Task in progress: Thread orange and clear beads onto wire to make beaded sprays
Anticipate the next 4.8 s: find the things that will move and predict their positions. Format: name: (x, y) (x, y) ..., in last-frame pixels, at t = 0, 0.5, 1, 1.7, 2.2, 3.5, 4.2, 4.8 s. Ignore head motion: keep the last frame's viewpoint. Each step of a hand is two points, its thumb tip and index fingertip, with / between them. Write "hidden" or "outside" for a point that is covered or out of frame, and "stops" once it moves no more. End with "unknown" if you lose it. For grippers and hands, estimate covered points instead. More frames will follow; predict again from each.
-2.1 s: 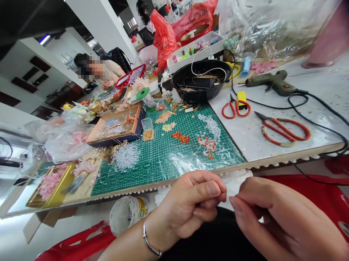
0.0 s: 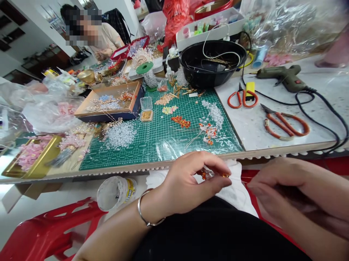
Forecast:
orange and clear beaded wire spray: (214, 175) (216, 176) (219, 176) (229, 176) (227, 173) (230, 179) (238, 172) (232, 173)
left hand: (232, 184)/(231, 176) (238, 188)/(232, 177) (238, 189)/(237, 180) (250, 204)/(238, 165) (247, 180)/(236, 175) (253, 186)/(248, 180) (256, 177)/(244, 176) (251, 176)/(238, 175)

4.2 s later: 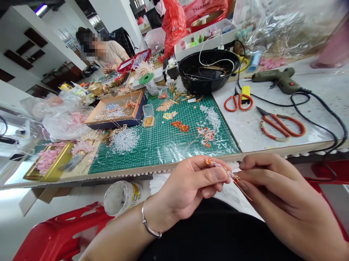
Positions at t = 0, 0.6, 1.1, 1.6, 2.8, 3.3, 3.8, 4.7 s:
orange and clear beaded wire spray: (225, 170) (220, 172) (219, 171) (215, 172) (219, 182) (219, 184) (219, 182) (215, 169)
left hand: (235, 174)/(229, 174) (232, 173)/(225, 174) (229, 170)/(224, 172) (221, 171)/(216, 172) (233, 188)/(227, 186) (235, 188)/(226, 189) (237, 184)/(227, 188) (222, 166)/(221, 170)
right hand: (240, 182)/(235, 183) (236, 182)/(239, 192) (235, 181)/(234, 189) (232, 190)/(225, 187) (228, 181)/(223, 185) unknown

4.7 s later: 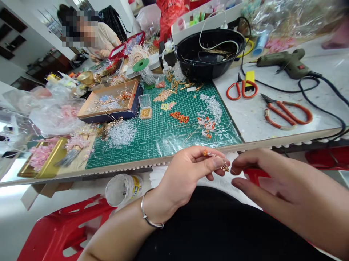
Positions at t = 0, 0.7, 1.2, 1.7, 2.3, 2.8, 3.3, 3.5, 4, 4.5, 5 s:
orange and clear beaded wire spray: (219, 161) (229, 181) (238, 180) (240, 155) (240, 162) (240, 160) (245, 159) (239, 151) (241, 158) (238, 161) (236, 149)
left hand: (228, 157)/(226, 162) (235, 180)/(222, 175) (217, 169)/(224, 167) (232, 153)/(229, 161) (226, 167)/(232, 159) (244, 179)/(236, 185) (230, 166)/(230, 174) (235, 164)/(235, 170) (252, 177)/(243, 176) (234, 177)/(242, 184) (232, 159)/(236, 161)

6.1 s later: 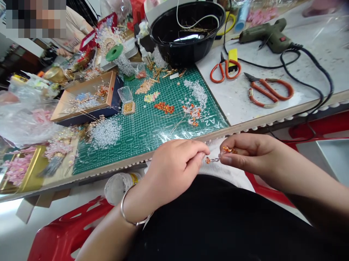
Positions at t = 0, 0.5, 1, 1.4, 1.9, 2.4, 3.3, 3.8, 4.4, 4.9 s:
orange and clear beaded wire spray: (219, 156) (224, 159) (220, 158) (221, 166) (224, 164) (224, 159) (220, 147) (216, 150) (220, 165) (216, 168)
left hand: (200, 154)/(209, 158) (223, 158)/(220, 168) (225, 166)/(220, 164) (218, 172)/(221, 172) (224, 170)/(223, 173) (225, 167)/(221, 169) (218, 153)/(211, 158) (221, 158)/(213, 162) (211, 167)/(207, 174) (207, 170)/(209, 175)
right hand: (217, 165)/(220, 161) (220, 172)/(222, 168) (229, 156)/(223, 159) (228, 166)/(226, 171) (222, 174)/(225, 173) unknown

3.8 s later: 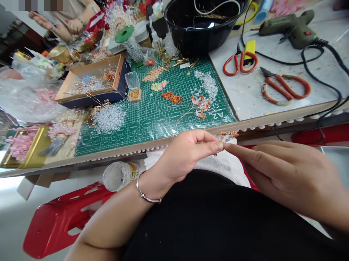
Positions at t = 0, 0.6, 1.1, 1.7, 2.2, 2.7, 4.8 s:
orange and clear beaded wire spray: (226, 139) (227, 154) (223, 158) (225, 145) (227, 133) (224, 151) hidden
left hand: (231, 146)/(222, 150) (218, 156)/(214, 162) (214, 158)/(215, 163) (220, 143)/(219, 155) (215, 152)/(215, 154) (213, 146)/(210, 150) (224, 149)/(221, 156)
right hand: (244, 158)/(222, 150) (233, 159)/(222, 159) (221, 160)/(225, 166) (215, 157)/(228, 160) (231, 131)/(251, 144) (223, 149)/(218, 146) unknown

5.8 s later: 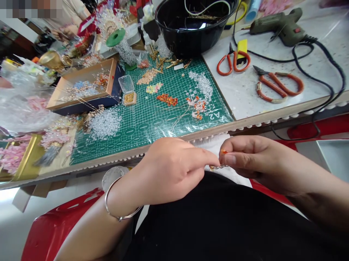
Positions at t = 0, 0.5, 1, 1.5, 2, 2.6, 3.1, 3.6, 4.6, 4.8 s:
orange and clear beaded wire spray: (219, 162) (215, 151) (214, 151) (209, 153) (190, 157) (163, 138) (152, 126) stops
left hand: (199, 162)/(218, 168) (215, 167)/(214, 163) (204, 153)/(208, 158) (194, 154)/(200, 155) (180, 159)/(182, 166) (152, 142)/(158, 143) (140, 128)/(147, 136) (102, 131)/(105, 132) (83, 118)/(87, 116) (83, 120)/(87, 118)
right hand: (220, 157)/(223, 168) (219, 143)/(225, 155) (209, 155)/(220, 163) (208, 144)/(217, 158) (181, 158)/(192, 165) (166, 134)/(165, 130) (175, 141)/(179, 144) (131, 120)/(137, 122) (96, 113)/(104, 115) (102, 113)/(108, 116)

